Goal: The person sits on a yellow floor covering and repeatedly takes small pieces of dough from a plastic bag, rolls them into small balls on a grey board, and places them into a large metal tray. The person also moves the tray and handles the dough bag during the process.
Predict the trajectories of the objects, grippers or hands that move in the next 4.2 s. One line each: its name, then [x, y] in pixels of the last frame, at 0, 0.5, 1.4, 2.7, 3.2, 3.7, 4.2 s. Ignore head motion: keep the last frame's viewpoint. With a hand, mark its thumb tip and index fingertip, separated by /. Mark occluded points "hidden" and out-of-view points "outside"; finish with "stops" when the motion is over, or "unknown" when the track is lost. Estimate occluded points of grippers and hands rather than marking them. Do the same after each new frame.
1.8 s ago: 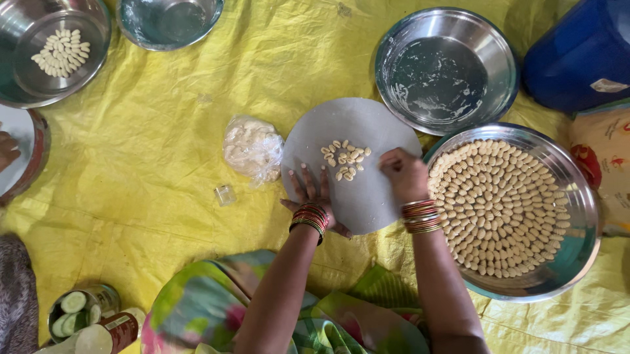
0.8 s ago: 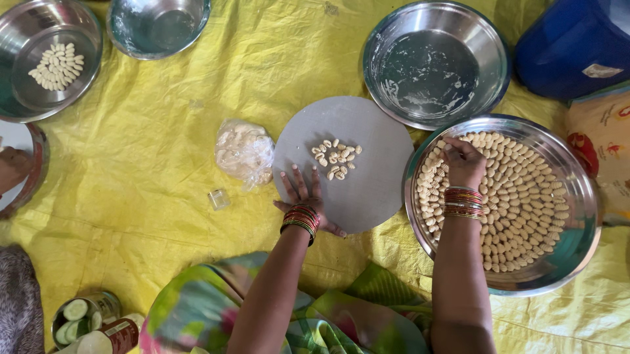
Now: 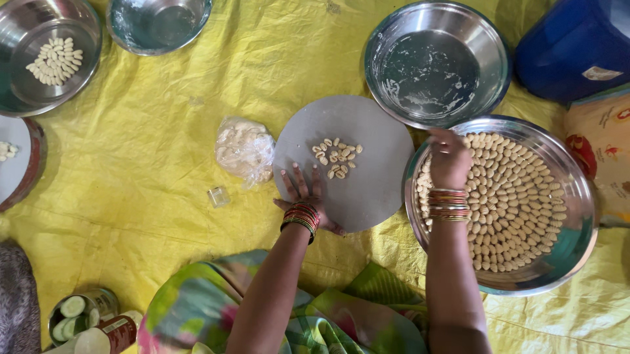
small shaped dough piece: [359, 148] [359, 150] [358, 152] [450, 138] [454, 139] [452, 140] hidden
right hand: [433, 138]/[432, 129] [361, 163]/[354, 143] [359, 163]/[358, 143] [450, 140]/[455, 131] [454, 143]/[459, 135] [456, 142]/[455, 133] [463, 140]/[459, 132]

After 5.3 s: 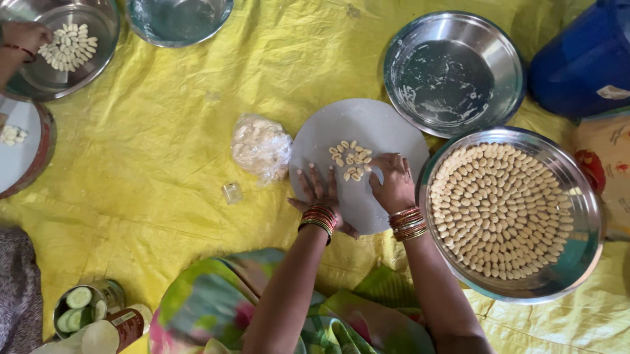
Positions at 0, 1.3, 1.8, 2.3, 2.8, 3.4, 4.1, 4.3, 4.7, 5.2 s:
small shaped dough piece: [368, 168] [474, 154] [471, 151] hidden hidden hidden hidden hidden hidden hidden
small shaped dough piece: hidden [357, 179] [357, 179] [357, 179] [357, 179] [355, 178] [365, 189] [406, 177] [484, 153] hidden
right hand: [372, 176]/[372, 163] [476, 156]/[477, 153] [479, 153]/[479, 149] [478, 152]/[478, 148] [481, 152]/[480, 148] [355, 191]/[357, 175] [363, 193]/[360, 180] [409, 175]/[408, 171] [487, 152]/[489, 149] [490, 147]/[489, 149]

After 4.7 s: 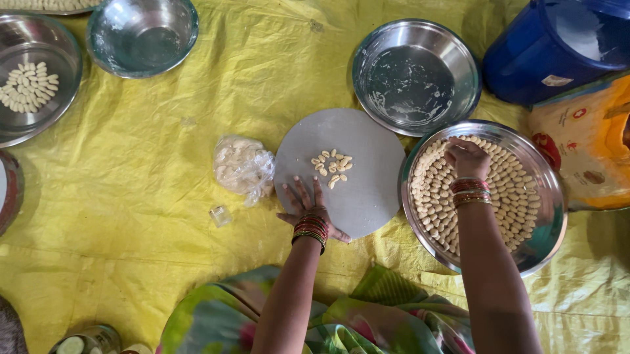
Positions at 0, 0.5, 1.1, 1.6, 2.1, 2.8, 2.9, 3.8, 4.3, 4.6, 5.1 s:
small shaped dough piece: [348, 158] [348, 158] [348, 158] [348, 158] [348, 158] [347, 157] [347, 158] [375, 150] [452, 140] [453, 137] [453, 132]
right hand: [451, 143]/[452, 140] [452, 138]/[451, 140] [451, 137]/[451, 137] [447, 136]/[448, 135] [447, 132]/[450, 128] [350, 163]/[348, 152] [349, 164]/[349, 154] [377, 154]/[378, 144] [460, 140]/[461, 137] [454, 136]/[457, 134] [458, 133]/[458, 129]

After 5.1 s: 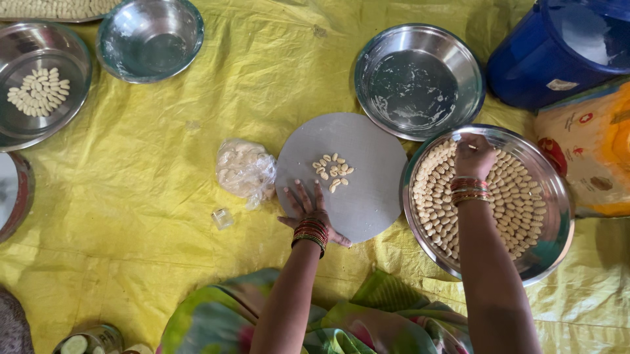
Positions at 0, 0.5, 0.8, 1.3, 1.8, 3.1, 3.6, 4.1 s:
small shaped dough piece: [349, 170] [349, 170] [350, 170] [349, 174] [349, 174] [456, 141] hidden hidden
right hand: [461, 139]/[461, 135] [353, 178]/[352, 161] [351, 177]/[352, 166] [360, 174]/[360, 167] [348, 180]/[350, 171] [458, 142]/[459, 139] [467, 140]/[464, 139] [350, 179]/[348, 165]

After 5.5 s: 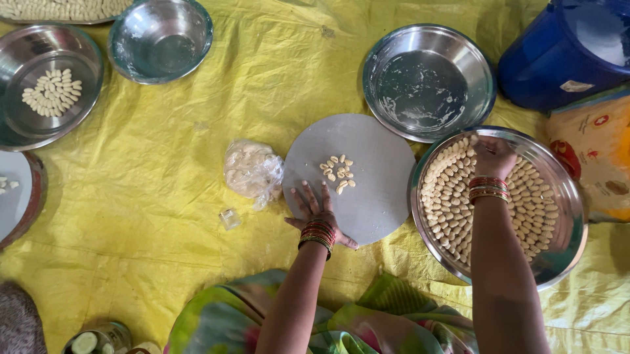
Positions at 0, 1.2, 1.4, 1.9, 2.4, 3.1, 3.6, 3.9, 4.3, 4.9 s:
small shaped dough piece: [351, 183] [351, 183] [350, 183] [359, 180] [472, 143] [479, 141] hidden hidden hidden hidden
small shaped dough piece: [342, 186] [342, 186] [342, 186] [342, 186] [342, 186] [342, 186] [342, 186] [342, 186] [340, 192] [434, 162]
right hand: [476, 140]/[481, 139] [359, 182]/[358, 172] [349, 192]/[348, 177] [362, 181]/[358, 175] [477, 143]/[476, 144] [483, 140]/[481, 138] [489, 130]/[485, 129] [396, 161]/[392, 159] [340, 199]/[338, 184] [432, 155]/[432, 152]

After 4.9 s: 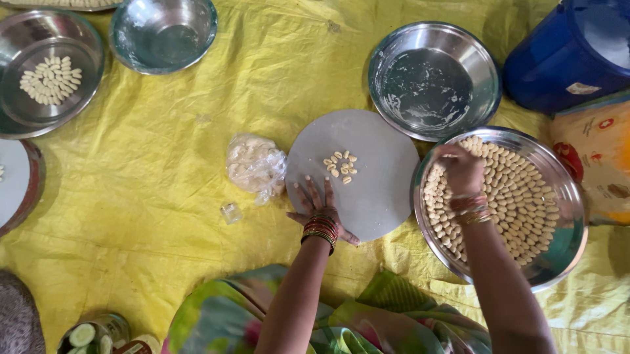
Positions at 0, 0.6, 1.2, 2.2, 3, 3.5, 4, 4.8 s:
small shaped dough piece: [440, 158] [492, 139] hidden hidden hidden hidden hidden hidden
small shaped dough piece: [352, 158] [352, 158] [352, 158] [353, 156] [354, 152] [384, 153] [500, 141] [493, 139]
right hand: [439, 152]/[439, 148] [496, 142]/[499, 139] [492, 146]/[494, 142] [354, 162]/[353, 154] [354, 157]/[351, 147] [386, 152]/[382, 148] [503, 143]/[504, 136] [501, 136]/[497, 134]

